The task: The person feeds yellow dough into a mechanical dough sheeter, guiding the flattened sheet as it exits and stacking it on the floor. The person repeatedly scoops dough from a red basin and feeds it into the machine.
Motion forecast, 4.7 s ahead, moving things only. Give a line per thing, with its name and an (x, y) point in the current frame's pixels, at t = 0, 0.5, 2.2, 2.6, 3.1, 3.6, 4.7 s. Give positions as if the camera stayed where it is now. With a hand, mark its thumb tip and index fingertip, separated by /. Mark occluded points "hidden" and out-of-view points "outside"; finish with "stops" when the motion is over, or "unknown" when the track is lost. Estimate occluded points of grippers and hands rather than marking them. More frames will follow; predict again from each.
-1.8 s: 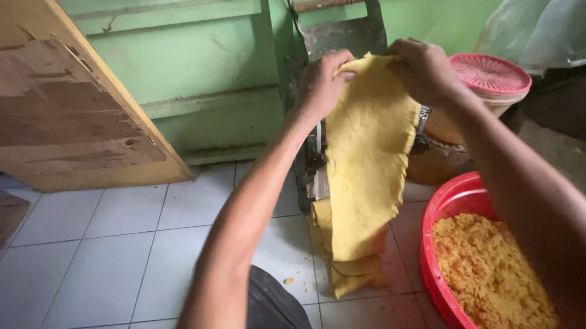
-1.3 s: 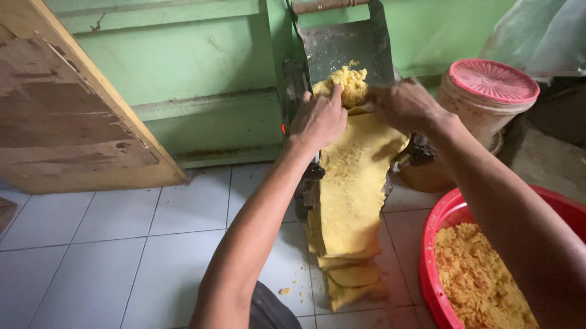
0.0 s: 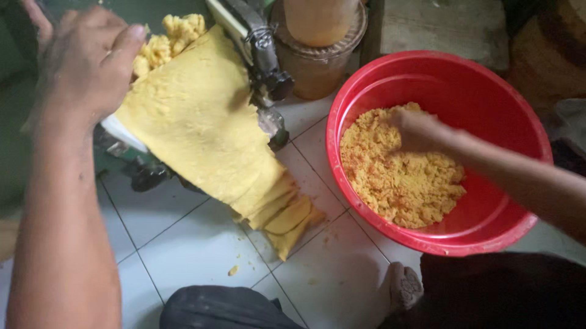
yellow dough sheet: (206, 133) (206, 133) (243, 123) (243, 122) (245, 127) (251, 122) (239, 132)
clump of crumbly yellow dough: hidden hidden outside (74, 1) (70, 21) (21, 50) (21, 50)
left hand: (130, 37)/(137, 53) outside/(31, 2) (249, 202)/(236, 193) (252, 199)/(240, 193) (262, 214)/(248, 206) (241, 211)/(226, 212) (258, 197)/(258, 189)
right hand: (384, 158)/(373, 117) (364, 183)/(348, 150) outside (135, 39)/outside (164, 40)/(148, 9) (274, 136)/(276, 150) (248, 101)/(243, 90)

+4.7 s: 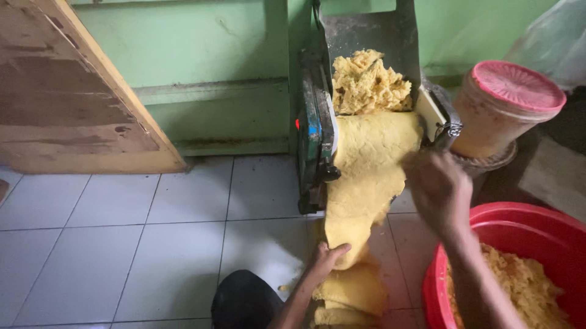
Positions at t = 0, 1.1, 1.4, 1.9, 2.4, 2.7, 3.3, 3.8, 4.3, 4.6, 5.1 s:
yellow dough sheet: (361, 187) (369, 200) (369, 200) (369, 200) (364, 201) (366, 206) (369, 210) (360, 202) (357, 201) (359, 203) (359, 208)
clump of crumbly yellow dough: (368, 84) (360, 82) (358, 84) (359, 84) (366, 90) (362, 93) (350, 99) (356, 100) (358, 100) (351, 101) (367, 104)
left hand: (349, 246)/(348, 240) (338, 175)/(325, 165) (334, 165)/(328, 166) (309, 170)/(335, 175) (331, 219)/(315, 215) (355, 254)/(340, 248) (345, 283)/(342, 282) (349, 277)/(348, 273) (348, 276)/(347, 269) (351, 295)/(355, 284) (346, 283)/(330, 284)
right hand: (411, 170)/(412, 161) (375, 97)/(364, 88) (385, 105)/(377, 100) (379, 103)/(368, 93) (346, 67)/(340, 45) (367, 91)/(360, 76) (348, 113)/(339, 104) (355, 88)/(353, 84) (384, 101)/(380, 84) (348, 99)/(338, 79) (375, 93)/(369, 87)

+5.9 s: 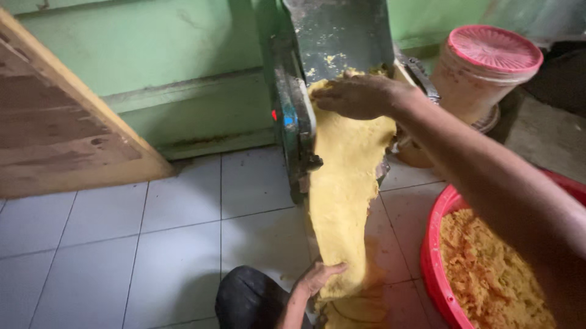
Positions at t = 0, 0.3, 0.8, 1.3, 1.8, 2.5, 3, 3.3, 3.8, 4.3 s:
yellow dough sheet: (342, 187) (334, 188) (288, 183) (311, 183) (340, 187) (358, 185) (362, 180) (352, 182) (351, 180) (363, 171)
clump of crumbly yellow dough: hidden hidden hidden (490, 271) (546, 289) (346, 29) (342, 66) (329, 65) (333, 68) (330, 61)
left hand: (350, 264)/(349, 262) (334, 267)/(336, 260) (313, 272)/(319, 261) (330, 274)/(333, 264) (343, 262)/(346, 254) (356, 278)/(364, 270) (360, 256)/(364, 245) (353, 262)/(355, 258) (354, 267)/(359, 253) (365, 256)/(366, 239)
right hand: (318, 101)/(312, 87) (501, 162)/(509, 147) (465, 320)/(461, 269) (490, 285)/(493, 257) (530, 278)/(518, 270) (329, 49)/(349, 27) (369, 91)/(370, 59) (341, 95)/(329, 71) (361, 83)/(348, 71) (339, 91)/(332, 78)

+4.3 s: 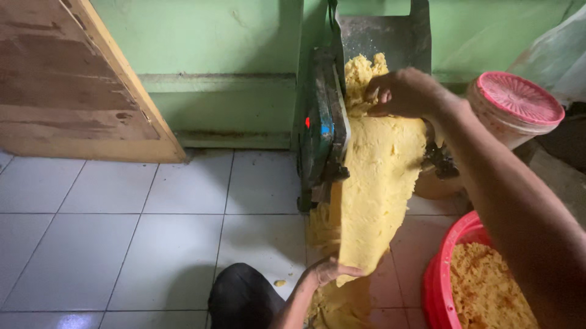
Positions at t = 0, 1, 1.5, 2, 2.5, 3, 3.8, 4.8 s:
yellow dough sheet: (374, 192) (369, 197) (367, 196) (365, 198) (364, 205) (364, 201) (369, 185) (376, 183)
clump of crumbly yellow dough: (364, 80) (365, 84) (366, 86) (366, 97) (369, 103) (366, 90) (365, 90) (371, 108)
left hand: (363, 276)/(365, 259) (357, 246)/(341, 236) (348, 246)/(344, 243) (362, 260)/(350, 245) (353, 288)/(354, 271) (367, 261)/(371, 255) (373, 232)/(373, 226) (377, 203)/(375, 191)
right hand: (368, 110)/(363, 97) (400, 109)/(394, 101) (391, 108)/(385, 101) (356, 90)/(350, 64) (392, 110)/(395, 94) (399, 95)/(392, 86) (391, 98)/(380, 90) (420, 244)/(420, 243)

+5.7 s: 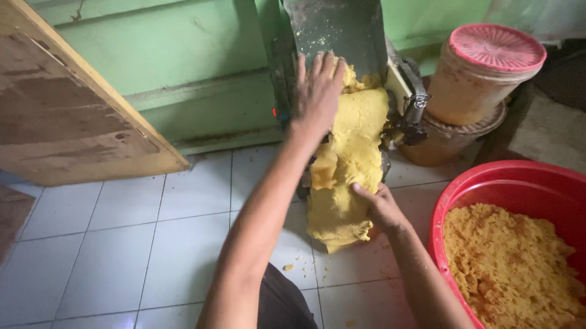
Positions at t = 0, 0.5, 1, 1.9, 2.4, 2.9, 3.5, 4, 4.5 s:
yellow dough sheet: (350, 164) (349, 167) (350, 166) (352, 156) (349, 157) (354, 157) (351, 170) (353, 188) (358, 179)
left hand: (328, 83)/(340, 56) (334, 76)/(332, 78) (350, 109)/(345, 95) (345, 97)/(338, 96) (339, 92)/(331, 95) (350, 93)/(335, 98) (349, 95)/(332, 103) (315, 146)/(314, 137) (349, 189)/(353, 179)
right hand: (356, 186)/(348, 184) (361, 177)/(354, 172) (368, 148)/(362, 141) (515, 147)/(515, 144) (338, 82)/(344, 84) (438, 97)/(439, 83) (400, 216)/(396, 215) (364, 216)/(372, 199) (368, 190)/(365, 179)

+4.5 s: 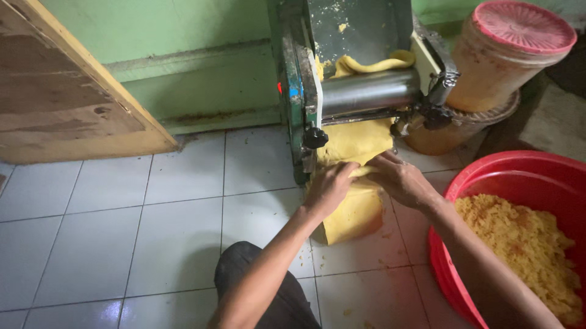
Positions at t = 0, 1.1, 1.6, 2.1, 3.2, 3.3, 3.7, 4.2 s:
yellow dough sheet: (357, 164) (363, 146) (360, 150) (360, 156) (368, 175) (370, 183) (362, 169) (357, 166)
left hand: (352, 175)/(357, 165) (353, 59)/(336, 55) (364, 57)/(343, 53) (271, 100)/(264, 85) (321, 212)/(322, 206) (321, 221)/(321, 213) (337, 253)/(320, 225) (345, 256)/(326, 227)
right hand: (372, 177)/(369, 165) (381, 62)/(376, 60) (391, 52)/(391, 47) (394, 223)/(396, 217) (362, 228)/(358, 217) (367, 241)/(362, 228) (377, 221)/(373, 216) (375, 193)/(373, 194)

